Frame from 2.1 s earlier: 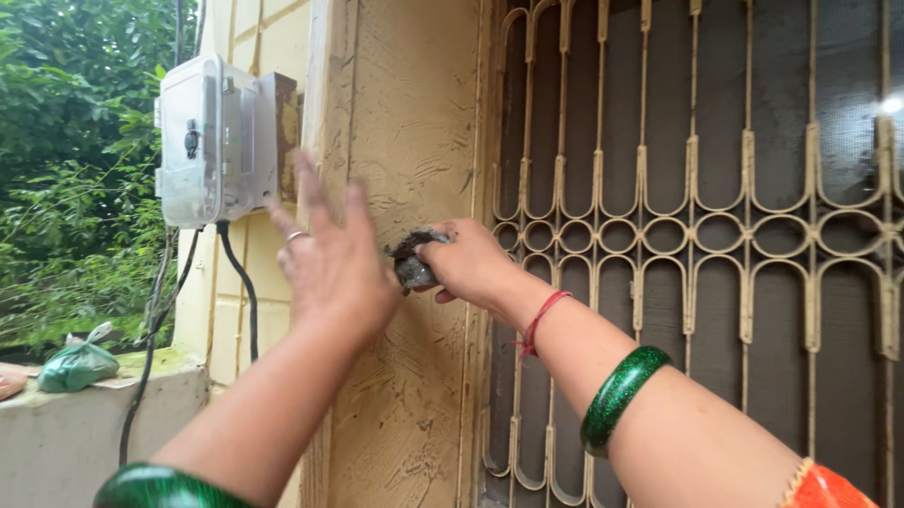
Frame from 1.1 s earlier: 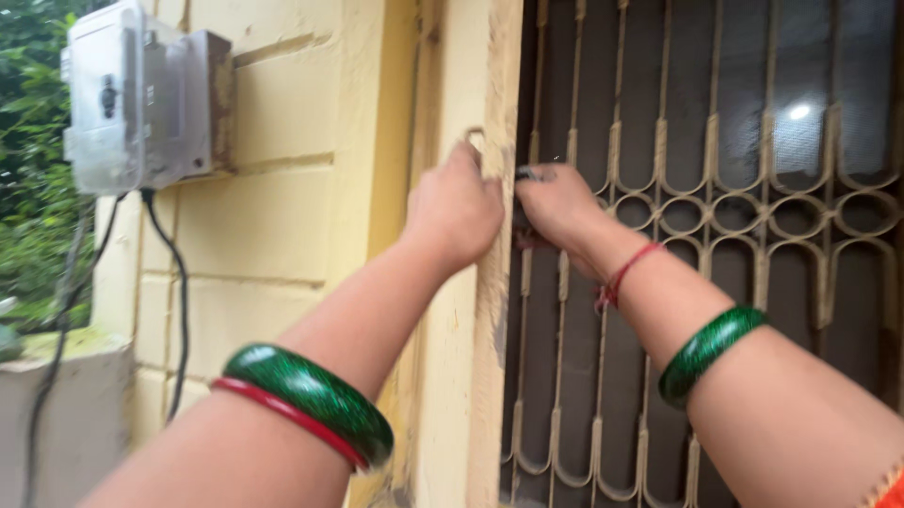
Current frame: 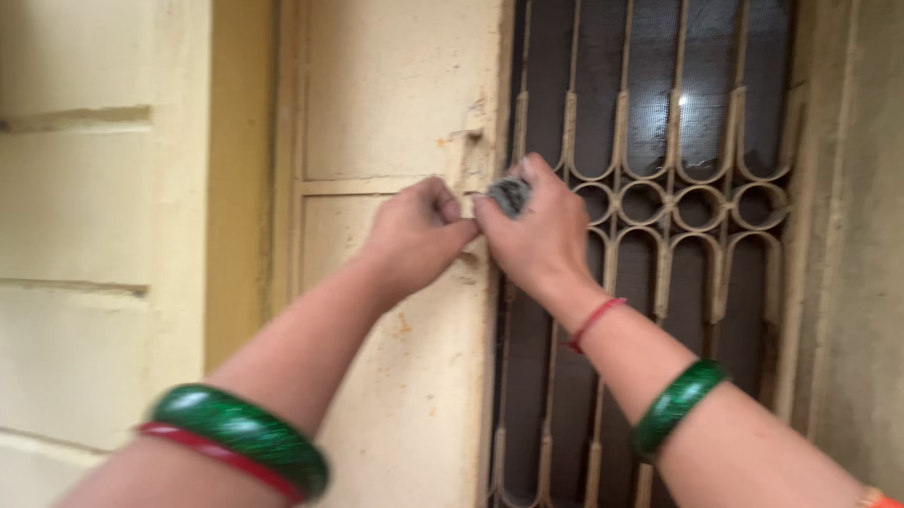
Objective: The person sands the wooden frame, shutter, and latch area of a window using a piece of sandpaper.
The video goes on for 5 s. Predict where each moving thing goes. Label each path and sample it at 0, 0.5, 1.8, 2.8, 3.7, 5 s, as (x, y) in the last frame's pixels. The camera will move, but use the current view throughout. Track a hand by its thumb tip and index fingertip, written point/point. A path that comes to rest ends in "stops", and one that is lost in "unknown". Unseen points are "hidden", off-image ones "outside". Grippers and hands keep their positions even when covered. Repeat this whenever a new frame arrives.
dark abrasive sanding pad: (510, 195) (513, 160) (534, 136) (528, 130) (514, 119) (400, 49)
yellow window shutter with handle and bolt: (395, 198) (402, 194) (365, 174) (347, 142) (335, 131) (335, 131)
left hand: (473, 228)/(449, 225) (468, 202)/(446, 209) (494, 152)/(479, 129) (489, 154)/(471, 131) (416, 193)/(417, 97) (391, 186)/(341, 81)
right hand: (478, 196)/(511, 188) (484, 164)/(515, 91) (493, 110)/(520, 102) (492, 109)/(521, 82) (494, 129)/(517, 108) (401, 109)/(407, 62)

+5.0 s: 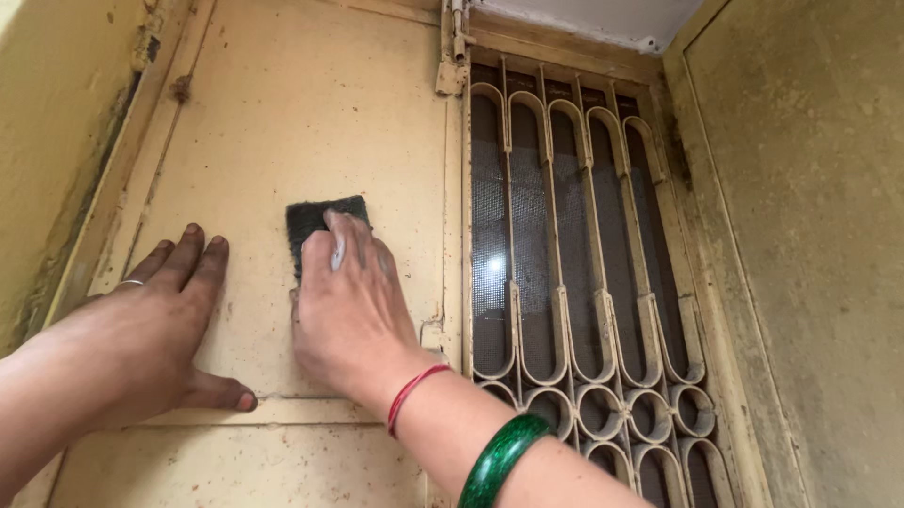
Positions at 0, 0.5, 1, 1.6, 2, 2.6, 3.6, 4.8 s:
dark abrasive sanding pad: (323, 226) (249, 231) (312, 161) (242, 225) (425, 187) (451, 232) (449, 199) (378, 107)
left hand: (250, 407)/(208, 239) (180, 428)/(171, 233) (164, 419)/(159, 234) (202, 400)/(162, 212) (390, 401)/(361, 229) (390, 396)/(365, 229) (371, 394)/(364, 234) (283, 315)/(228, 159)
right hand: (305, 297)/(327, 241) (254, 319)/(223, 237) (289, 235)/(283, 158) (259, 304)/(224, 237) (465, 216)/(395, 178) (435, 296)/(439, 255) (410, 246)/(425, 202) (348, 157)/(360, 104)

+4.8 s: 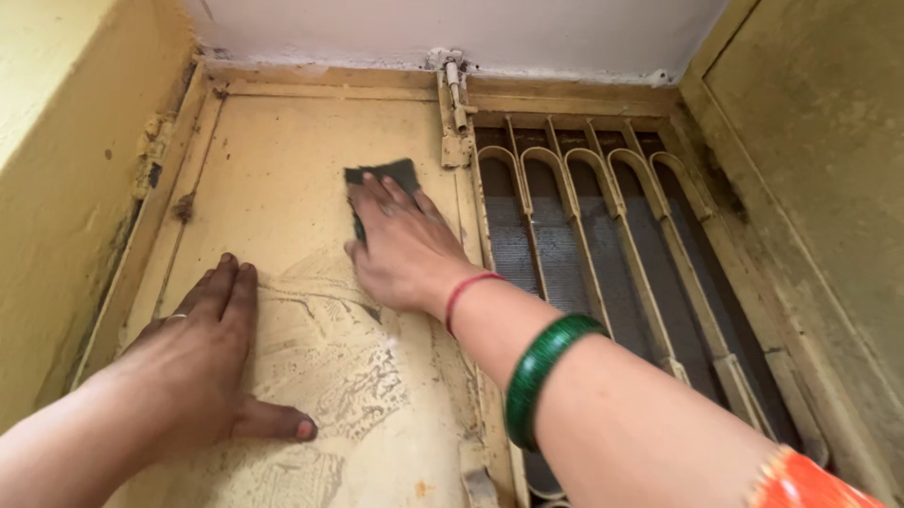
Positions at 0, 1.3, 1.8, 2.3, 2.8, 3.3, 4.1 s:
dark abrasive sanding pad: (381, 185) (208, 172) (203, 200) (252, 259) stops
left hand: (302, 434)/(234, 267) (297, 429)/(222, 284) (276, 431)/(204, 284) (245, 397)/(212, 289) (180, 244)/(171, 225) (189, 248)/(179, 233) (219, 222)/(179, 218)
right hand: (356, 243)/(364, 185) (198, 215)/(178, 174) (236, 177)/(223, 167) (271, 231)/(232, 210) (265, 234)/(228, 217) (258, 223)/(221, 222) (252, 228)/(225, 222)

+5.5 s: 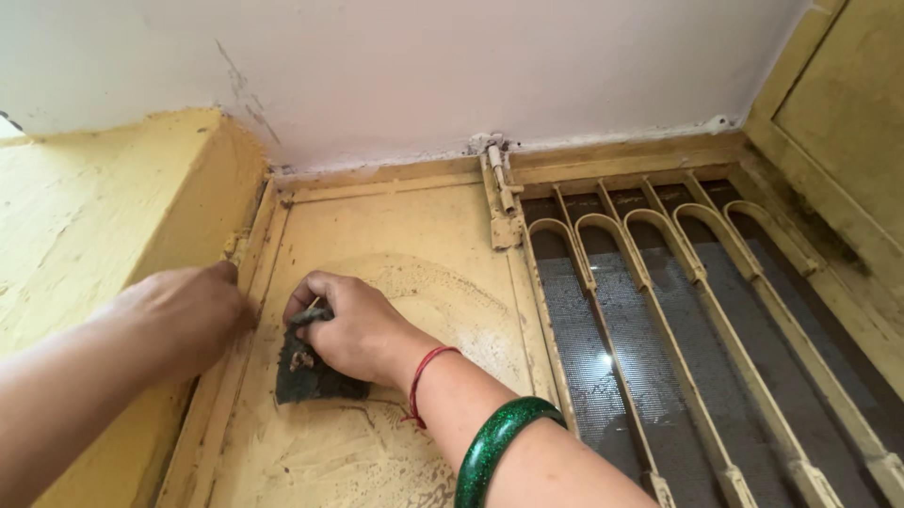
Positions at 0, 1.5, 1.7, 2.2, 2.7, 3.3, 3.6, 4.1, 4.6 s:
dark abrasive sanding pad: (308, 368) (307, 383) (306, 398) (282, 379) (275, 379) (265, 298) (262, 321) (295, 278) (279, 297)
left hand: (244, 326)/(247, 329) (264, 333)/(252, 336) (253, 390)/(268, 376) (179, 499)/(206, 349) (263, 499)/(238, 337) outside/(222, 330) outside/(199, 325) outside/(188, 337) (238, 497)/(195, 325)
right hand: (302, 332)/(297, 320) (295, 355)/(291, 335) (291, 356)/(291, 336) (279, 338)/(288, 331) (269, 338)/(282, 322) (265, 352)/(252, 337) (238, 417)/(244, 339) (274, 372)/(291, 323) (264, 367)/(270, 297)

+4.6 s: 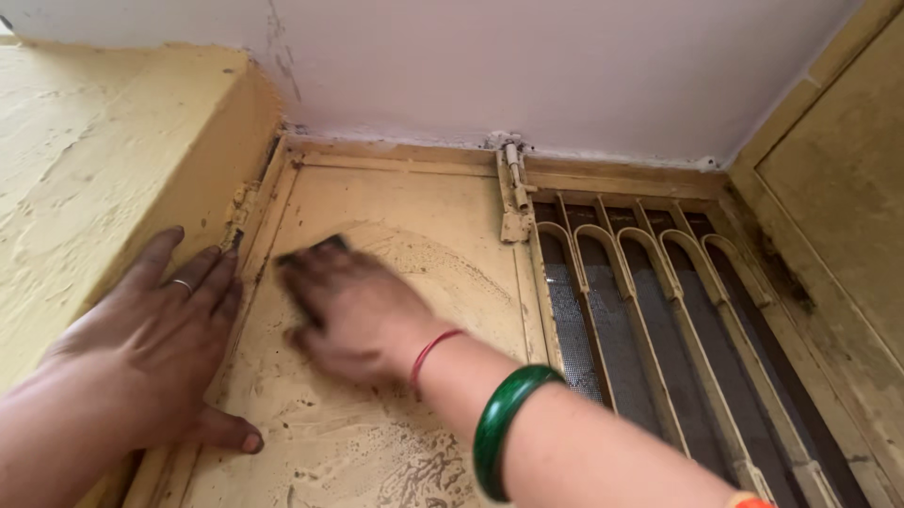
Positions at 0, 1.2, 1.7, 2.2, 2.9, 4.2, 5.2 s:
dark abrasive sanding pad: (311, 260) (364, 173) (317, 156) (323, 157) (321, 155) (347, 149) (357, 151)
left hand: (261, 444)/(223, 276) (283, 398)/(241, 269) (306, 379)/(237, 280) (304, 372)/(246, 290) (291, 378)/(235, 289) (290, 397)/(278, 245) (299, 406)/(281, 254)
right hand: (294, 323)/(298, 259) (363, 207)/(365, 178) (261, 176)/(294, 142) (262, 179)/(307, 152) (301, 196)/(296, 154) (298, 186)/(328, 145) (303, 176)/(335, 143)

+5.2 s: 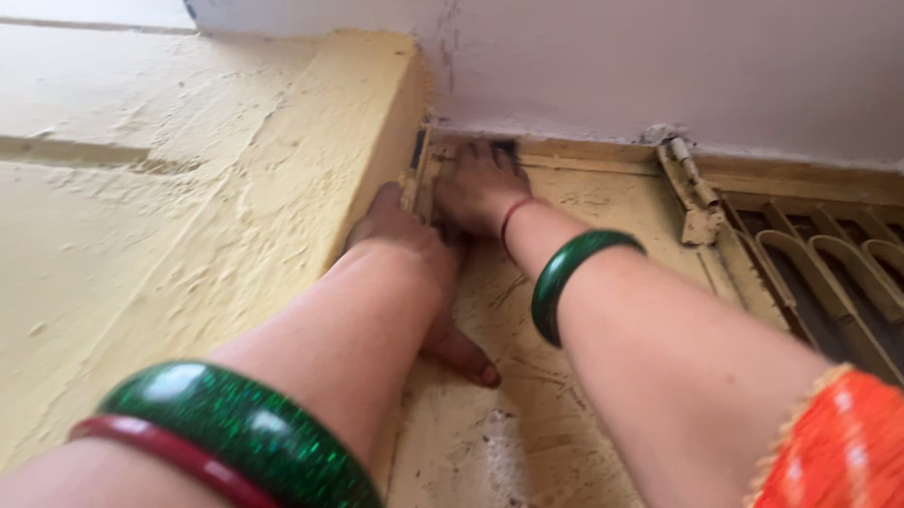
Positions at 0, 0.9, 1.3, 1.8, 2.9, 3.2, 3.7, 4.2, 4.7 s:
dark abrasive sanding pad: (494, 148) (442, 181) (497, 169) (486, 165) (595, 164) (622, 208) (609, 203) (561, 177) (550, 189)
left hand: (489, 401)/(442, 247) (472, 391)/(388, 296) (477, 401)/(430, 270) (485, 400)/(441, 267) (494, 390)/(455, 252) (501, 330)/(416, 258) (549, 321)/(482, 221) (574, 313)/(493, 215) (548, 313)/(467, 213)
right hand: (444, 174)/(468, 142) (408, 211)/(396, 195) (426, 199)/(464, 168) (433, 191)/(472, 151) (556, 204)/(571, 161) (574, 264)/(587, 205) (586, 236)/(578, 225) (518, 219)/(510, 183) (515, 240)/(520, 187)

